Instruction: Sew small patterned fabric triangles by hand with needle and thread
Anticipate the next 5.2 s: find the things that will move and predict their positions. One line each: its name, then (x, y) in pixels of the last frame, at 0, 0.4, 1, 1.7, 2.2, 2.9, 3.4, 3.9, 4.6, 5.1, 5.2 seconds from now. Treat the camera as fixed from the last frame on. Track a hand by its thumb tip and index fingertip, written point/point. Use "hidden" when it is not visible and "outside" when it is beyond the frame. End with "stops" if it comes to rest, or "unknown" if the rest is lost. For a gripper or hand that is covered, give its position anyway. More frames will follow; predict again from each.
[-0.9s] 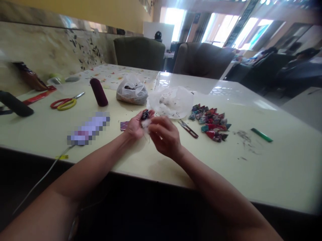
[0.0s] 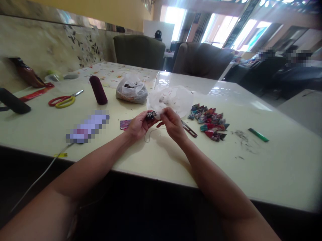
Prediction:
dark patterned fabric triangle: (150, 116) (156, 116) (156, 118) (160, 117) (157, 122) (159, 123) (156, 127) stops
needle with dark thread: (148, 136) (149, 134) (149, 136) (154, 129) (146, 116) hidden hidden hidden hidden hidden hidden
left hand: (147, 112)/(151, 111) (152, 112)/(153, 111) (161, 123)/(154, 114) (150, 113)/(146, 117) (143, 105)/(140, 108) (155, 123)/(157, 123) (153, 123)/(156, 124) (153, 123)/(154, 123) (154, 123)/(154, 118) (154, 126)/(154, 125) (153, 125)/(154, 125)
right hand: (160, 114)/(161, 117) (162, 113)/(163, 116) (162, 115)/(164, 118) (166, 112)/(167, 116) (161, 113)/(164, 118) (163, 114)/(165, 118) (160, 123)/(164, 124) (158, 123)/(157, 121) (162, 124)/(158, 125) stops

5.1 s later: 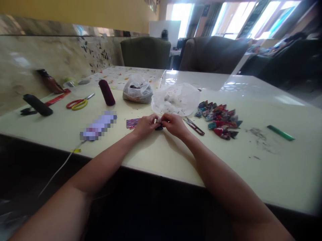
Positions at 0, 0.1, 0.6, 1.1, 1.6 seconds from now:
dark patterned fabric triangle: (159, 126) (159, 126) (158, 127) (158, 120) (160, 119)
left hand: (158, 124)/(158, 124) (158, 124)/(158, 124) (159, 124)/(157, 128) (157, 115)/(154, 119) (160, 115)/(157, 117)

